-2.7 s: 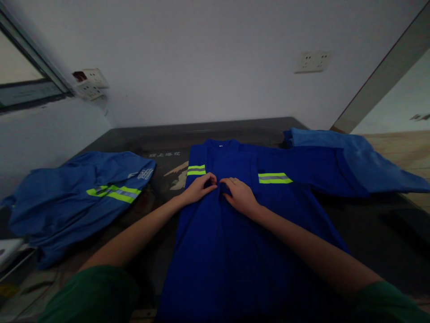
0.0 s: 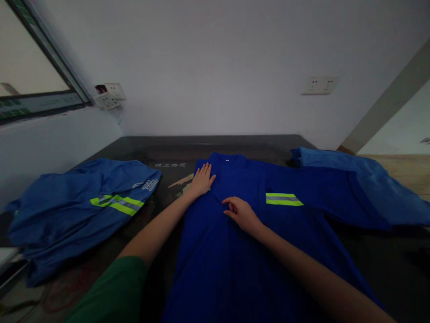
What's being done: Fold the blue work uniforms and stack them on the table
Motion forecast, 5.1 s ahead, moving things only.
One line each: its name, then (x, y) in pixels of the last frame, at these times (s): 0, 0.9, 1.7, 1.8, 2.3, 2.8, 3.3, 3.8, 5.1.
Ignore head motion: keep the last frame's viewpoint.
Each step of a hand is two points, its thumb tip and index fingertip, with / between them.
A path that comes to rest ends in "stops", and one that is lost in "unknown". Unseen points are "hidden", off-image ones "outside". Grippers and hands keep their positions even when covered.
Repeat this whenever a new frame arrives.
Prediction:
royal blue work shirt with reflective stripes: (236, 233) (233, 217) (241, 237) (240, 240) (237, 249) (238, 235) (238, 235) (238, 242) (237, 240)
left hand: (215, 175)/(211, 166) (212, 162)/(208, 156) outside/(229, 282) outside/(236, 305) outside (191, 225)/(184, 218) (184, 226)/(183, 218) outside/(203, 289) outside
right hand: (226, 213)/(222, 204) (222, 198)/(212, 193) (214, 202)/(210, 195) (211, 207)/(209, 196) (216, 215)/(211, 196) (221, 222)/(215, 207) stops

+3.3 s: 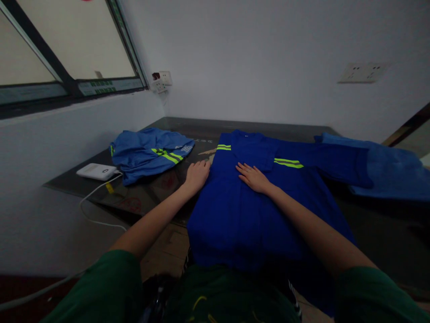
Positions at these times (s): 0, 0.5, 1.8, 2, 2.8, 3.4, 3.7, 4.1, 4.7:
left hand: (211, 171)/(210, 168) (214, 226)/(222, 203) (199, 252)/(195, 241) (202, 251)/(201, 236) (188, 256)/(182, 251) (231, 203)/(233, 188) (245, 237)/(248, 210) (248, 252)/(252, 213) (249, 225)/(250, 202)
right hand: (239, 177)/(234, 168) (239, 177)/(235, 168) (238, 175)/(235, 168) (225, 164)/(229, 163) (218, 170)/(221, 161) (231, 181)/(232, 169) (234, 174)/(236, 164) (236, 173)/(237, 163) (239, 167)/(239, 158)

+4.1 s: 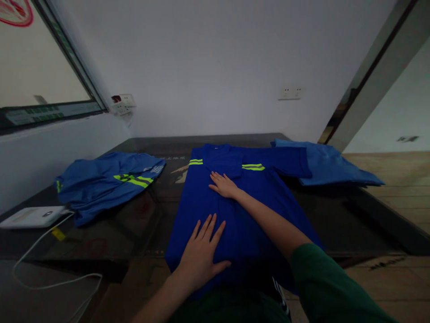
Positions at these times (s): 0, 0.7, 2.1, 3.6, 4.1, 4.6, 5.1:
royal blue work shirt with reflective stripes: (222, 197) (224, 192) (246, 196) (215, 197) (214, 191) (212, 188) (214, 187)
left hand: (228, 265)/(226, 223) (226, 236)/(225, 212) (244, 131)/(244, 130) (205, 173)/(213, 164) (207, 169)/(213, 163) (206, 167)/(210, 162) (205, 169)/(210, 165)
right hand: (209, 187)/(210, 176) (212, 180)/(211, 171) (304, 263)/(297, 238) (218, 304)/(209, 295) (220, 177)/(213, 179) (219, 169)/(216, 172) (218, 164)/(214, 163)

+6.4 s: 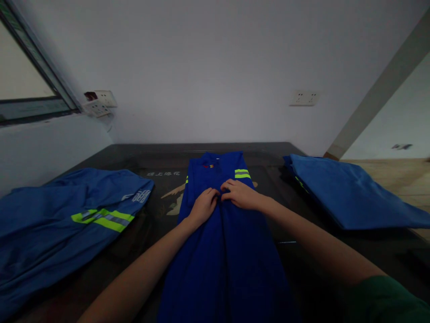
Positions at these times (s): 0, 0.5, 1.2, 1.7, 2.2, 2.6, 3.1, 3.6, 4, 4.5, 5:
royal blue work shirt with reflective stripes: (221, 226) (221, 228) (222, 227) (222, 228) (222, 224) (220, 217) (222, 220) (222, 222) (220, 221) (222, 230) (222, 231)
left hand: (216, 198)/(221, 198) (215, 198)/(217, 197) (217, 203)/(218, 204) (215, 203)/(218, 202) (226, 206)/(231, 195) (224, 208)/(232, 194) (225, 207)/(232, 196) (226, 206)/(231, 197) (212, 202)/(223, 186) (214, 208)/(220, 192) (207, 199)/(213, 197)
right hand: (228, 198)/(222, 202) (232, 190)/(226, 194) (220, 195)/(217, 194) (220, 195)/(217, 195) (239, 157)/(236, 155) (238, 149)/(239, 152) (236, 155)/(238, 158) (232, 159)/(237, 163) (226, 159)/(225, 159) (224, 196)/(224, 195) (224, 191)/(225, 191)

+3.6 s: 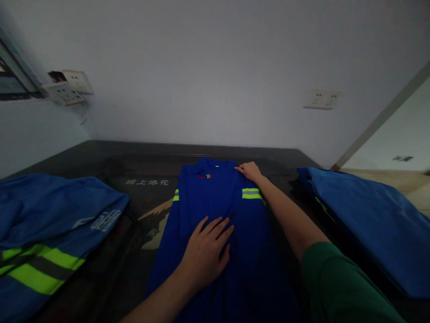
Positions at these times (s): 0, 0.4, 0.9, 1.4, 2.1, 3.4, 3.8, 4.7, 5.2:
royal blue work shirt with reflective stripes: (220, 260) (218, 262) (221, 282) (220, 286) (218, 284) (218, 263) (218, 262) (212, 262) (214, 259)
left hand: (228, 245)/(236, 229) (207, 236)/(224, 212) (211, 246)/(219, 219) (201, 234)/(210, 230) (211, 249)/(210, 235) (224, 266)/(234, 236) (218, 263)/(231, 234) (228, 267)/(232, 234) (231, 267)/(234, 234)
right hand: (234, 167)/(240, 173) (228, 169)/(227, 168) (225, 225)/(225, 224) (226, 218)/(226, 217) (219, 223)/(220, 221) (243, 181)/(244, 174) (230, 172)/(229, 163) (173, 174)/(181, 178) (183, 169)/(186, 167)

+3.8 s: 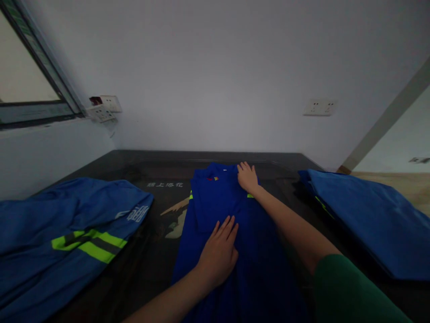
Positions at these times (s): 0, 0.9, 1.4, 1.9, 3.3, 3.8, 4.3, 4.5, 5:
royal blue work shirt with reflective stripes: (228, 249) (223, 248) (225, 247) (225, 246) (224, 248) (230, 250) (231, 255) (232, 259) (232, 261)
left hand: (229, 247)/(239, 225) (238, 249)/(240, 224) (240, 249)/(241, 224) (242, 251)/(242, 224) (237, 243)/(238, 223) (222, 225)/(222, 208) (224, 235)/(224, 210) (227, 234)/(226, 210) (230, 234)/(229, 214)
right hand: (237, 174)/(235, 167) (188, 177)/(195, 180) (195, 173)/(198, 171) (194, 172)/(193, 168) (198, 175)/(200, 172) (226, 182)/(229, 174) (233, 212)/(234, 212) (232, 216)/(232, 215) (230, 217)/(224, 204)

